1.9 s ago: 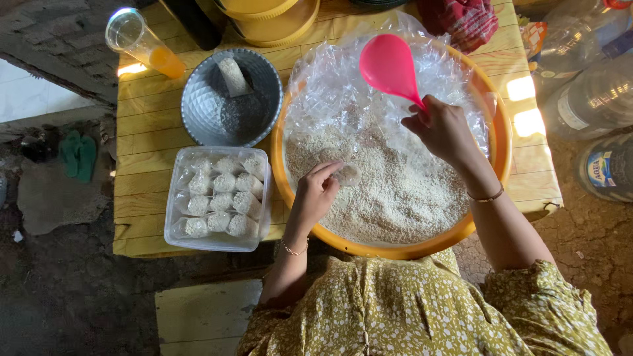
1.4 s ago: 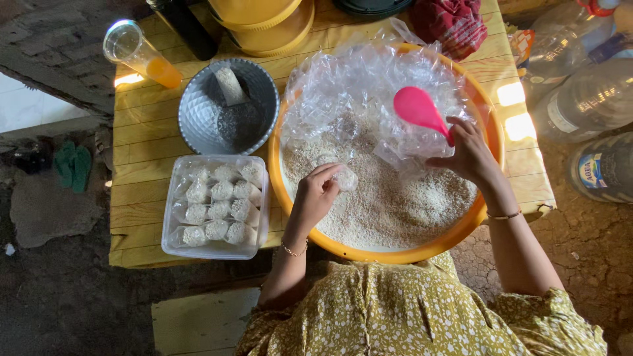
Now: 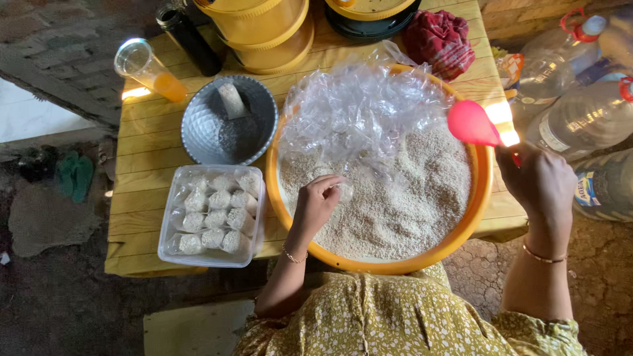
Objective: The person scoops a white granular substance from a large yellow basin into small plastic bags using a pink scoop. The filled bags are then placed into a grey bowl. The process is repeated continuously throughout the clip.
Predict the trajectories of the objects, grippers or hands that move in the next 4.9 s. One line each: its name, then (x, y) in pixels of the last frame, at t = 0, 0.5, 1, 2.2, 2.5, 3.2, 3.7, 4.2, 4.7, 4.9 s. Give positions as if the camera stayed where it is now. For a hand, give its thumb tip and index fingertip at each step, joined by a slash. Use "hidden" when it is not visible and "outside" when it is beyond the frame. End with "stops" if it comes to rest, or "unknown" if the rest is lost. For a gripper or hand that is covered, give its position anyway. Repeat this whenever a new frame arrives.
pink plastic scoop: (477, 127) (457, 164) (477, 173) (395, 201) (397, 192) (391, 191) (386, 187) (364, 185) (340, 182) (333, 183)
small clear plastic bag of grains: (342, 191) (345, 186) (339, 192) (342, 205) (339, 202) (343, 197) (337, 205) (331, 208) (319, 202) (315, 200)
left hand: (337, 188)/(342, 177) (336, 186)/(341, 175) (328, 190)/(336, 177) (334, 206)/(342, 193) (331, 199)/(336, 188) (343, 198)/(346, 200) (328, 193)/(327, 191) (324, 203)/(320, 191) (322, 201)/(316, 191) (317, 201)/(312, 192)
right hand: (496, 148)/(508, 159) (472, 188)/(476, 177) (491, 192)/(496, 191) (422, 209)/(424, 206) (429, 201)/(432, 198) (426, 203)/(429, 198) (424, 200)/(427, 194) (402, 197)/(403, 189) (373, 192)/(377, 188) (366, 194)/(370, 187)

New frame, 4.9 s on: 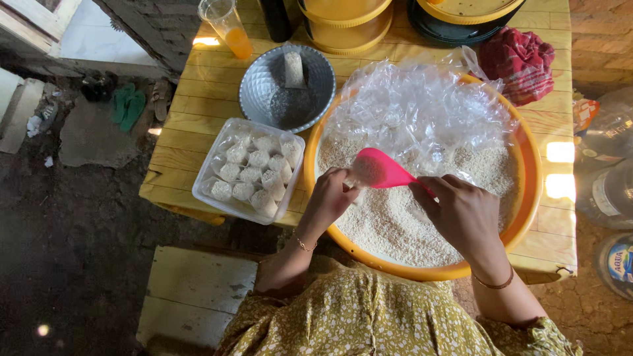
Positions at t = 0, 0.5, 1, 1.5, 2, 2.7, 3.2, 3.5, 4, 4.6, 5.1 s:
pink plastic scoop: (384, 170) (377, 170) (446, 192) (434, 198) (430, 179) (381, 152) (378, 149) (391, 143) (397, 138) (401, 128) (406, 129)
small clear plastic bag of grains: (353, 186) (354, 181) (362, 179) (372, 170) (357, 171) (352, 179) (352, 179) (356, 183) (301, 104) (268, 82) (269, 78)
left hand: (355, 187)/(352, 177) (356, 188)/(350, 187) (357, 187)/(361, 171) (359, 180)/(360, 162) (352, 178)/(352, 159) (355, 174)/(348, 155) (354, 171)/(347, 152) (351, 177)/(353, 162) (303, 82)/(296, 65) (269, 67)/(261, 58) (263, 65)/(266, 65)
right hand: (414, 188)/(420, 184) (402, 191)/(410, 184) (482, 205)/(493, 210) (456, 206)/(462, 210) (464, 197)/(469, 194) (412, 167)/(418, 165) (407, 165)/(412, 161) (424, 161)/(428, 158) (427, 157)/(431, 153) (429, 150)/(432, 146) (433, 150)/(435, 145)

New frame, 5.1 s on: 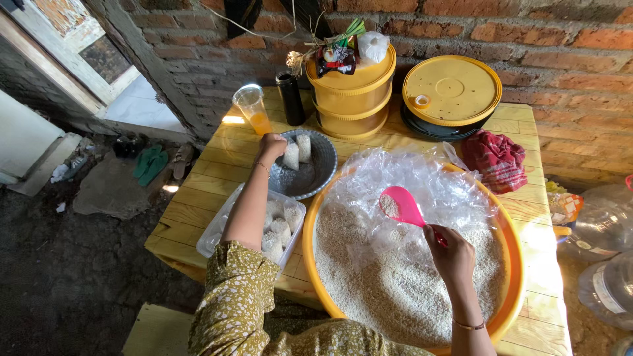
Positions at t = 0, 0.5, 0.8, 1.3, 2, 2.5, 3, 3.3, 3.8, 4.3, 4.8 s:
pink plastic scoop: (404, 208) (405, 207) (409, 210) (422, 253) (402, 294) (383, 230) (407, 289) (404, 278) (408, 253) (405, 247) (396, 242)
small clear plastic bag of grains: hidden hidden hidden hidden (354, 210) (328, 238) (347, 236) (348, 233) (356, 244) (369, 242) (367, 242)
left hand: (286, 142)/(289, 142) (300, 142)/(288, 140) (323, 135)/(322, 136) (387, 202)/(394, 170) (353, 201)/(350, 198) (320, 232)/(321, 229) (338, 230)/(343, 223) (342, 230)/(347, 226) (353, 237)/(359, 236) (370, 247)/(374, 237) (367, 244)/(373, 232)
right hand: (428, 229)/(430, 225) (429, 229)/(432, 226) (433, 229)/(436, 229) (454, 274)/(458, 278) (439, 304)/(439, 300) (413, 243)/(411, 247) (445, 291)/(443, 296) (434, 282)/(433, 284) (433, 268)/(436, 263) (437, 264)/(440, 260) (420, 252)/(437, 259)

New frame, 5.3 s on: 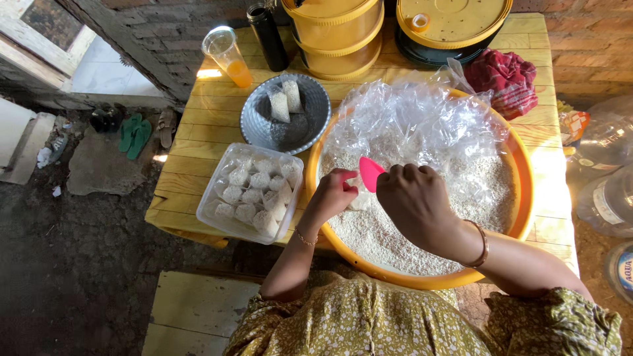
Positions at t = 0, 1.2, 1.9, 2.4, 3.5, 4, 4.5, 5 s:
pink plastic scoop: (373, 175) (408, 177) (434, 173) (429, 169) (406, 150) (443, 201) (420, 187) (414, 190)
small clear plastic bag of grains: (358, 198) (342, 180) (369, 178) (390, 182) (377, 180) (375, 192) (373, 187) (358, 186)
left hand: (354, 189)/(356, 174) (338, 181)/(341, 161) (365, 184)/(371, 168) (391, 181)/(391, 171) (371, 179)/(371, 163) (368, 183)/(373, 182) (364, 183)/(372, 173) (350, 185)/(356, 175)
right hand: (398, 186)/(401, 188) (429, 187)/(432, 191) (451, 192)/(453, 189) (455, 187)/(459, 186) (414, 179)/(430, 183) (463, 209)/(479, 216) (417, 194)/(417, 184) (360, 205)/(352, 192)

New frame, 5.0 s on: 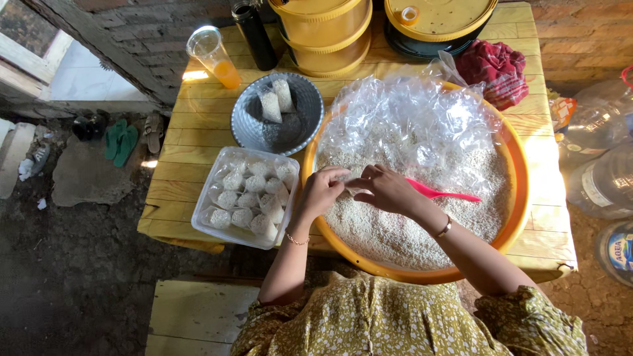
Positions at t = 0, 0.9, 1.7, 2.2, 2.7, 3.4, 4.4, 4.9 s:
pink plastic scoop: (425, 190) (425, 190) (424, 158) (433, 159) (427, 159) (462, 190) (436, 172) (442, 163)
small clear plastic bag of grains: (351, 183) (369, 191) stops
left hand: (343, 183)/(349, 172) (358, 189)/(365, 186) (358, 188)/(366, 175) (357, 189)/(366, 178) (356, 192)/(366, 178) (359, 192)/(371, 176) (365, 182)/(371, 177) (363, 185)/(365, 170)
right hand: (355, 202)/(345, 189) (379, 191)/(383, 187) (442, 177)/(445, 176) (447, 176)/(452, 174) (437, 183)/(422, 175) (471, 212)/(473, 206) (447, 199)/(449, 188) (427, 185)/(430, 176)

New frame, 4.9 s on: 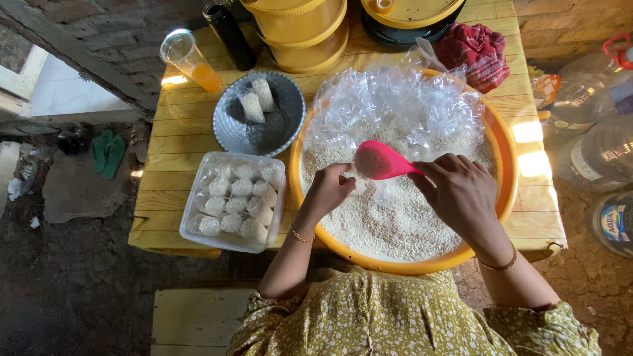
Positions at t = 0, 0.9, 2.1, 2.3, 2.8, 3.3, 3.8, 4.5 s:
pink plastic scoop: (384, 162) (375, 143) (411, 144) (394, 137) (400, 150) (379, 149) (379, 148) (393, 139)
right hand: (412, 176)/(415, 167) (414, 170)/(389, 159) (427, 159)/(432, 154) (407, 149)/(411, 146) (426, 162)/(422, 156) (410, 168)/(410, 157) (411, 168)/(410, 159) (421, 163)/(422, 154)

